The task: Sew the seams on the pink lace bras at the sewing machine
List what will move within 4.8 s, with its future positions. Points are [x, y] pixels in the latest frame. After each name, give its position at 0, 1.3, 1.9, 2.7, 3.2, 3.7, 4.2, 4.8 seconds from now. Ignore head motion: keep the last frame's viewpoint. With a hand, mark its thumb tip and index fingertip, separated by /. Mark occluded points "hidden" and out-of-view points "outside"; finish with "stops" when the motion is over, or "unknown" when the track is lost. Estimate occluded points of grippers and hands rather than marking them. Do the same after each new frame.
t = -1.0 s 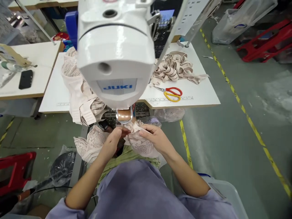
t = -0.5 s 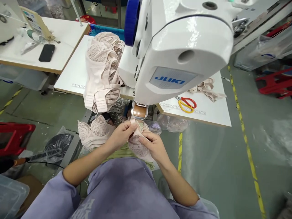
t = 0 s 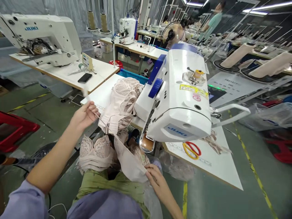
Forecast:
pale pink lace bra: [133, 163] [136, 160] [142, 155] [140, 161] [142, 161] [139, 159] [136, 159] [136, 156]
right hand: [147, 172]/[143, 174] [148, 155]/[147, 158] [140, 156]/[138, 155] [144, 171]/[145, 170] [144, 173]/[145, 171] [148, 168]/[145, 166] [145, 166]/[144, 168] [143, 162]/[142, 162]

